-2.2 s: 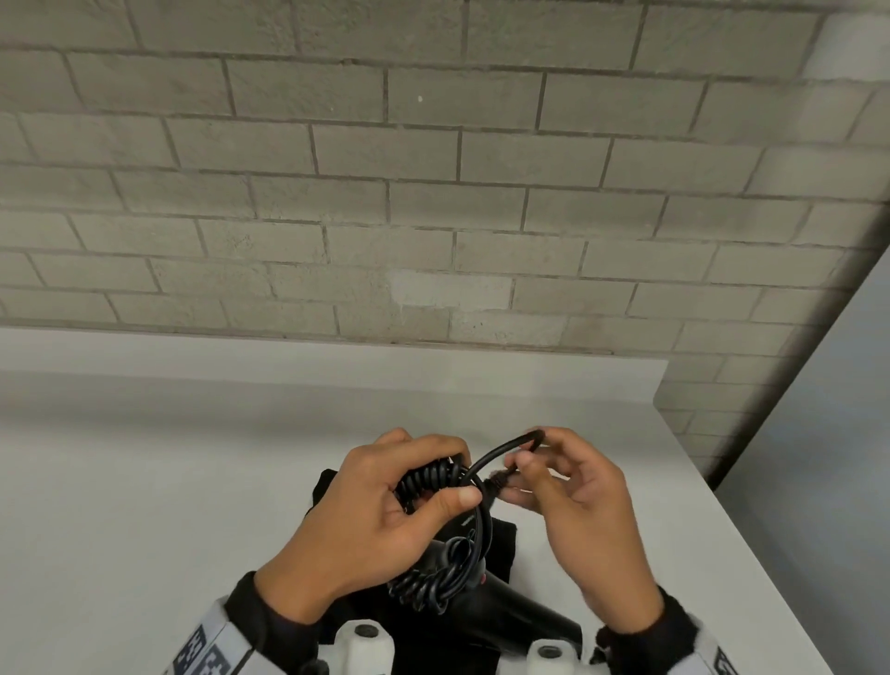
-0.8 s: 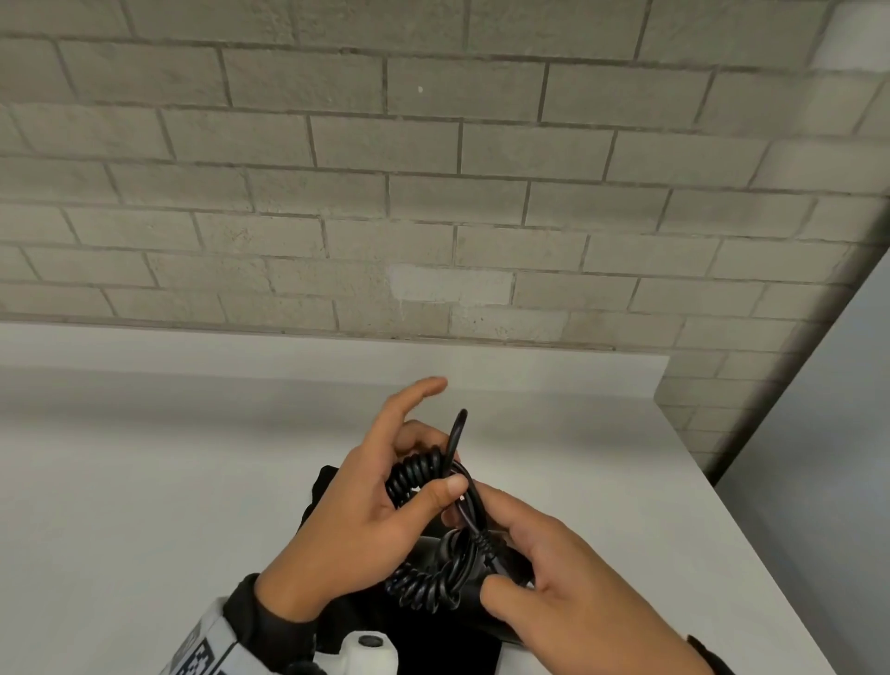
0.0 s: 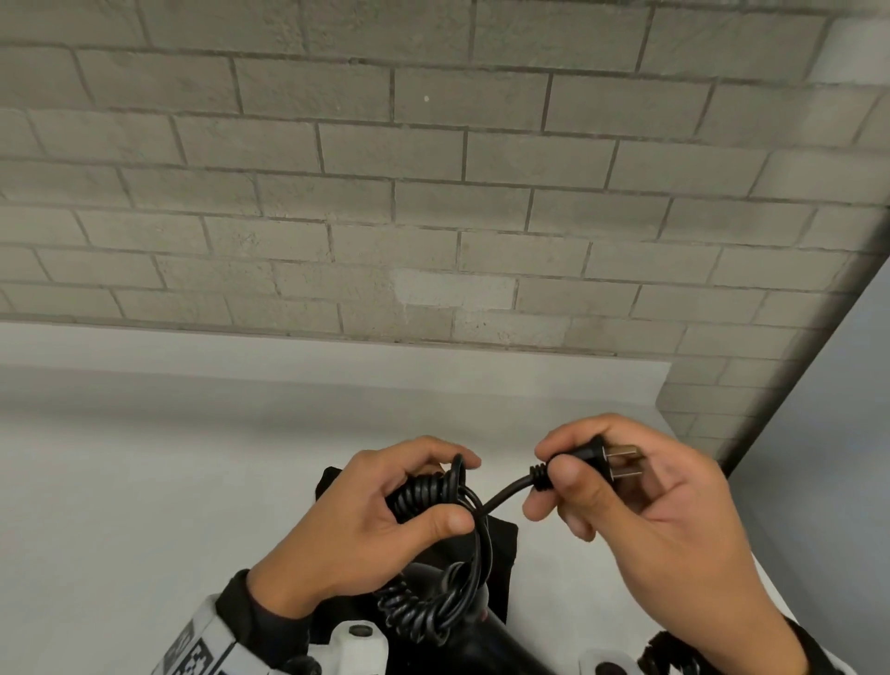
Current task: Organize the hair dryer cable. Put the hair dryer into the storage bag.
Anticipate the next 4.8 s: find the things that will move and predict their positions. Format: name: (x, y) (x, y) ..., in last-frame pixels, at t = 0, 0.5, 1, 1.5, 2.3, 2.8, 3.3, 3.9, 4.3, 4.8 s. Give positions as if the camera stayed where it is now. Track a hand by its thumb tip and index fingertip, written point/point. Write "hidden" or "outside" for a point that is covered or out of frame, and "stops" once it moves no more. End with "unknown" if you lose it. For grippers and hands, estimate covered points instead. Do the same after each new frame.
black hair dryer with coiled cord: (456, 601) (457, 614) (464, 624) (452, 597) (456, 600) (457, 575) (462, 602) (498, 513) (566, 530) (565, 534)
left hand: (478, 514)/(482, 449) (493, 540)/(502, 481) (509, 559)/(500, 514) (474, 498)/(481, 457) (494, 506)/(510, 460) (475, 449)/(496, 401) (492, 461)/(501, 473) outside/(605, 627) outside outside
right hand: (565, 478)/(543, 463) (648, 426)/(602, 419) (660, 402)/(615, 405) (528, 490)/(514, 482) (475, 529)/(437, 515) (433, 618)/(443, 529) (524, 569)/(493, 563) (527, 576)/(498, 545) (572, 596)/(550, 549) (564, 619)/(565, 555)

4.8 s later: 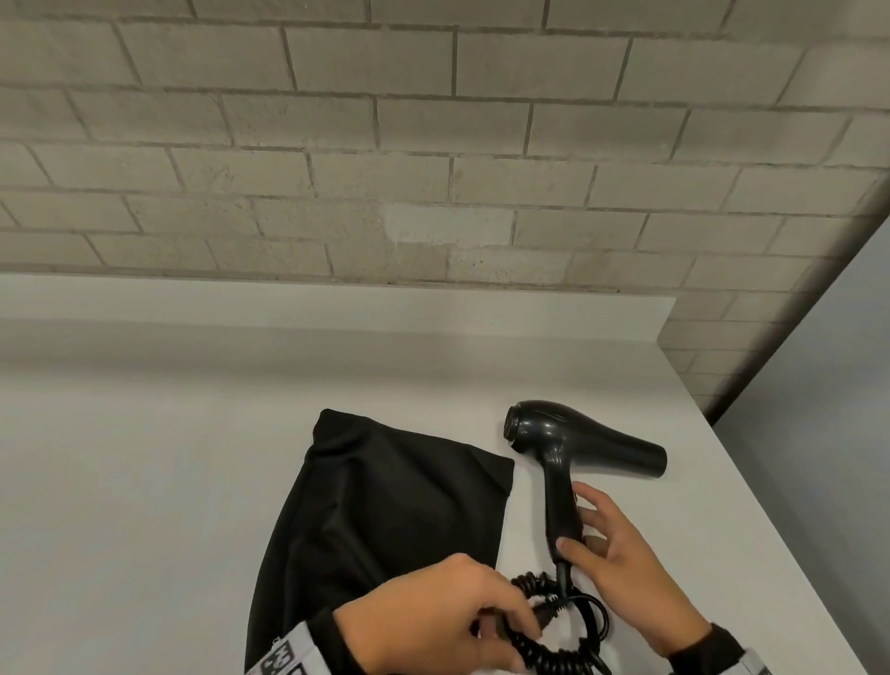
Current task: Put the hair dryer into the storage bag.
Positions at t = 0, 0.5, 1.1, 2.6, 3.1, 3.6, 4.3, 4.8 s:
black hair dryer with coiled cord: (559, 466) (549, 477) (549, 477) (564, 460) (548, 463) (484, 536) (500, 571) (474, 536)
black drawstring storage bag: (382, 529) (383, 562) (358, 543) (405, 448) (403, 443) (414, 427) (447, 444) (443, 438)
left hand: (527, 645)/(543, 625) outside/(354, 665) (283, 638)/(299, 653) (409, 490)/(406, 428) (407, 485)/(407, 428) (394, 481)/(420, 423) (470, 541)/(516, 479) (443, 529)/(483, 473)
right hand: (557, 544)/(560, 486) outside (437, 619)/(399, 634) (562, 521)/(581, 528) (638, 556)/(589, 519) (576, 582)/(540, 544) (488, 495)/(471, 488) (488, 522)/(486, 477)

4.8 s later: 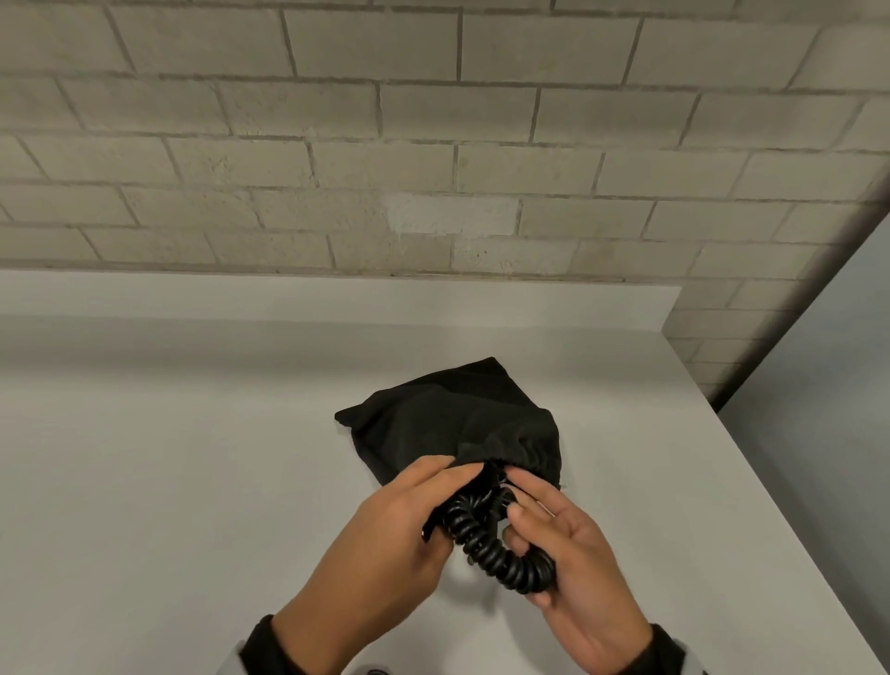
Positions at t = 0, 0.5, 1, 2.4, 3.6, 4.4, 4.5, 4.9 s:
black drawstring storage bag: (456, 431) (453, 438) (445, 450) (454, 485) (451, 491) (452, 483) (447, 477) (382, 380)
left hand: (458, 523)/(498, 466) (496, 595)/(547, 519) (437, 565)/(510, 535) (389, 626)/(395, 584) (420, 502)/(416, 497) (450, 527)/(448, 506) (439, 522)/(441, 499) (375, 399)/(374, 395)
right hand: (504, 515)/(500, 470) (507, 474)/(493, 451) (463, 531)/(460, 544) (542, 578)/(539, 561) (510, 522)/(508, 515) (449, 511)/(455, 494) (441, 507)/(448, 484) (375, 389)/(384, 380)

